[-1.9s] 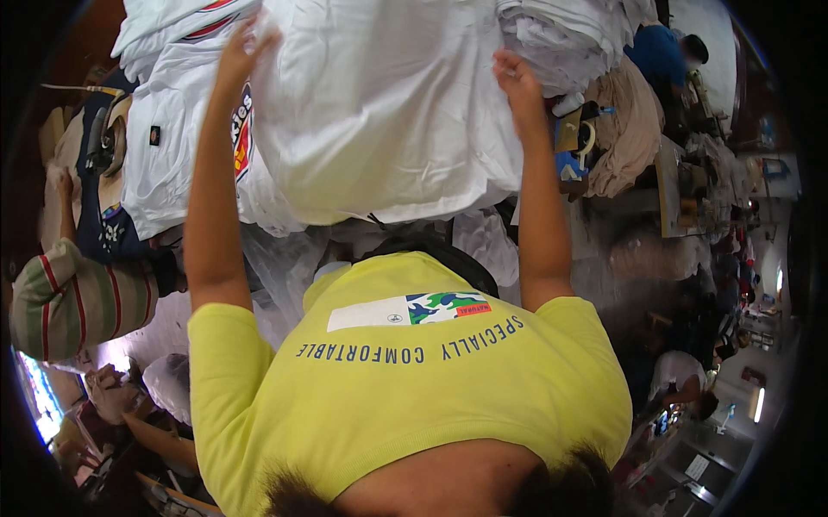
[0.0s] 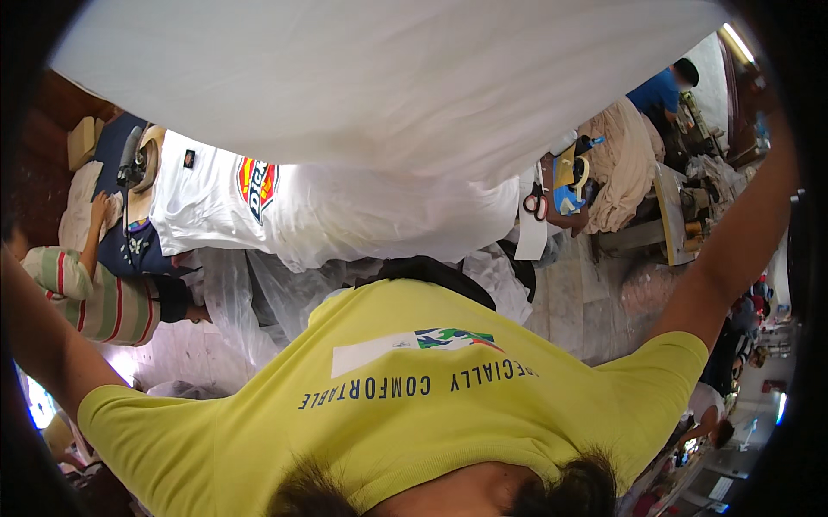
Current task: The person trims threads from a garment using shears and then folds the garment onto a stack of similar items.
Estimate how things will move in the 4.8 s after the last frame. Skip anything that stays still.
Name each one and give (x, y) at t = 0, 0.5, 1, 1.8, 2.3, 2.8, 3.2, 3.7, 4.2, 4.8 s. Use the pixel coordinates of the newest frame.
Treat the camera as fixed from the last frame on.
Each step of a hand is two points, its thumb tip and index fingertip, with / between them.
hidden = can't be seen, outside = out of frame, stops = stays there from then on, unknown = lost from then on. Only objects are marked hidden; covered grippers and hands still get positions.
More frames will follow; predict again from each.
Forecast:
white Dickies logo shirt: hidden hidden hidden (370, 169) (377, 169) (393, 176) (393, 173) (391, 196) (385, 198) (384, 188)

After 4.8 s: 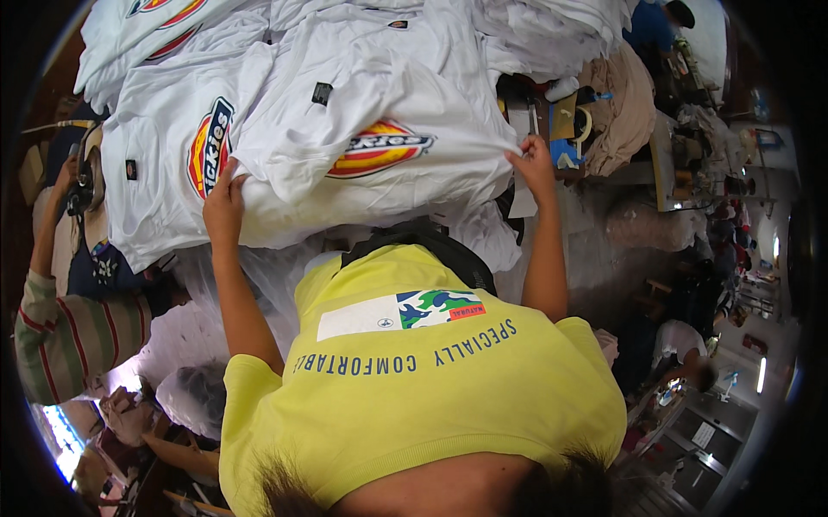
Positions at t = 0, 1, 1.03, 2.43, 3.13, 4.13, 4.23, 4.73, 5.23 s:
white Dickies logo shirt: (362, 155) (330, 162) (328, 160) (359, 167) (371, 150) (377, 177) (377, 183) (370, 177) (376, 176)
left hand: (239, 180)/(231, 161) (272, 152)/(273, 143) (271, 154)/(275, 145) (133, 89)/(142, 52) (254, 220)/(245, 206) (227, 233)/(221, 248) (241, 246)/(232, 262) (289, 200)/(284, 185) (294, 110)/(283, 94)
right hand: (505, 155)/(511, 147) (392, 129)/(390, 142) (384, 125)/(384, 137) (597, 71)/(574, 52) (492, 196)/(500, 184) (517, 204)/(518, 205) (510, 217)/(513, 219) (465, 185)/(468, 170) (438, 114)/(453, 93)

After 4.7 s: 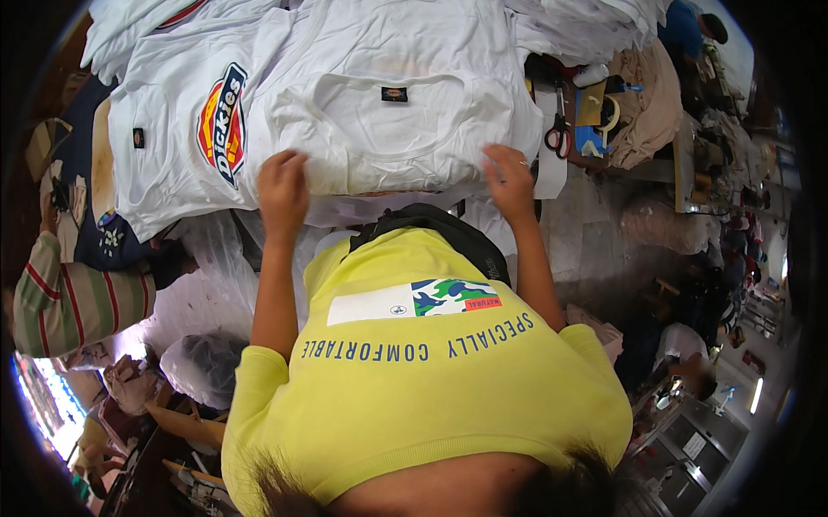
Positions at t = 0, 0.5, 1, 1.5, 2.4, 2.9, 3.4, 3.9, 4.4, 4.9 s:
white Dickies logo shirt: (388, 149) (395, 148) (391, 138) (387, 131) (446, 137) (446, 136) (445, 129) (400, 121) (388, 124) (383, 121)
left hand: (302, 169)/(298, 153) (311, 77)/(300, 60) (287, 46)/(269, 56) (290, 45)/(271, 56) (474, 54)/(472, 69) outside/(460, 24) (437, 8)/(455, 37) (238, 94)/(237, 96) (262, 86)/(262, 95) (239, 71)/(272, 72)
right hand: (487, 163)/(491, 148) (463, 88)/(479, 68) (466, 54)/(485, 58) (443, 36)/(468, 40) (488, 201)/(496, 188) (520, 209)/(514, 213) (533, 184)/(529, 176) (512, 44)/(498, 50) (485, 39)/(470, 55) (487, 19)/(454, 38)

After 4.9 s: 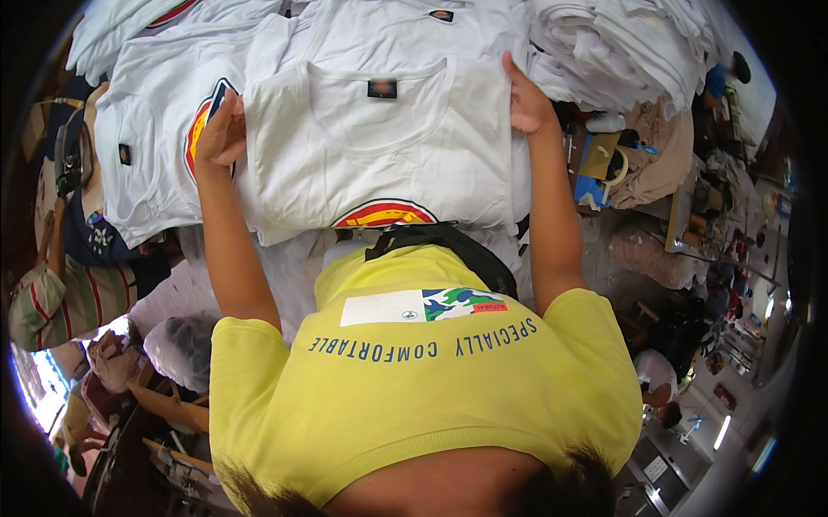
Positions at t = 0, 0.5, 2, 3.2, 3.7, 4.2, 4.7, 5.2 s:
left hand: (229, 91)/(264, 93) (206, 73)/(259, 74) (264, 238)/(257, 232) (311, 155)/(304, 116) (307, 55)/(293, 50) (307, 42)/(285, 50) (307, 41)/(283, 50) (275, 31)/(262, 37)
right hand: (509, 55)/(469, 70) (520, 38)/(476, 55) (511, 230)/(515, 224) (429, 156)/(429, 125) (463, 76)/(459, 54) (461, 47)/(471, 46) (456, 48)/(480, 49) (474, 35)/(488, 37)

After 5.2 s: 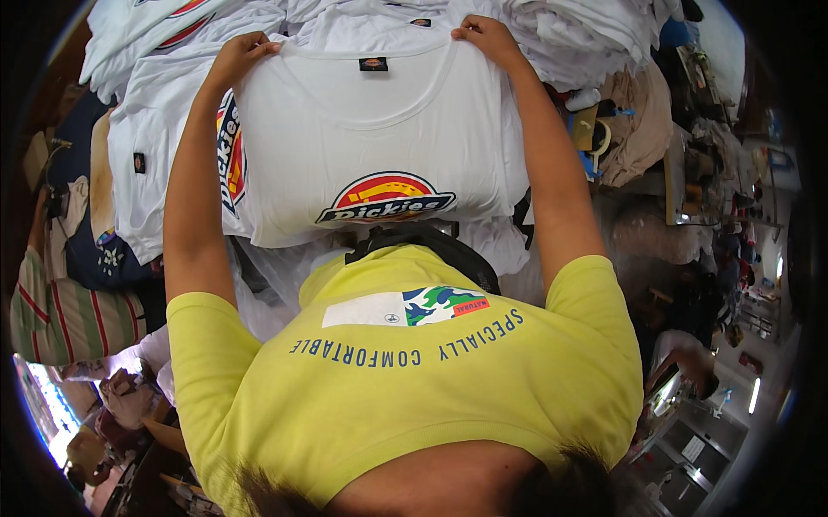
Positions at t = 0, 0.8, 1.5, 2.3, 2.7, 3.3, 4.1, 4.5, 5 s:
white Dickies logo shirt: (379, 155) (380, 176) (382, 178) (380, 82) outside (364, 113) (370, 128) (370, 128) (358, 128)
left hand: (279, 45)/(267, 53) (275, 198)/(280, 191) (266, 198)/(247, 175) unknown
right hand: (451, 35)/(464, 37) (488, 167)/(482, 160) (491, 170)/(500, 144) unknown

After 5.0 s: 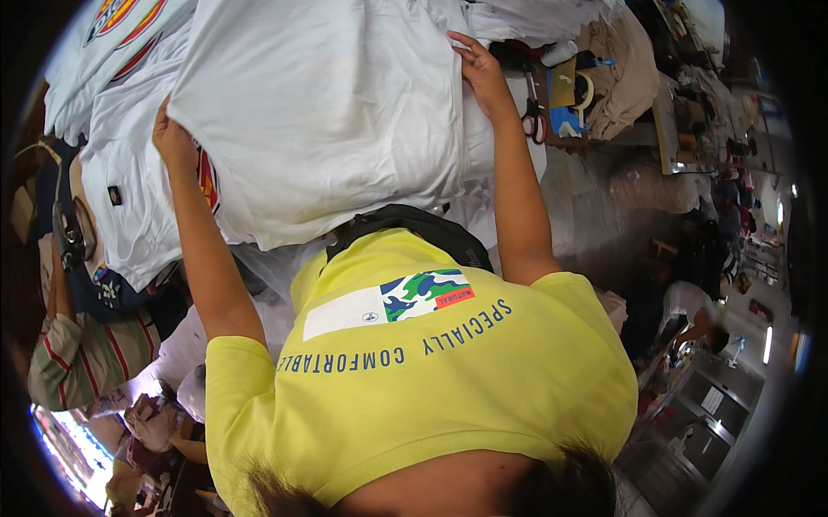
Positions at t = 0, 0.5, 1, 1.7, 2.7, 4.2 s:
white Dickies logo shirt: (323, 116) (321, 117) (324, 107) (359, 162) (356, 153) (147, 283)
left hand: (180, 105)/(177, 91) (175, 124)/(172, 108) (175, 127)/(173, 110) (140, 283)/(141, 266) (138, 254)/(139, 241) unknown
right hand: (452, 64)/(448, 35) (440, 47)/(433, 25) (461, 43)/(466, 30) (580, 168)/(574, 151) (563, 136)/(557, 125) (735, 144)/(739, 125)

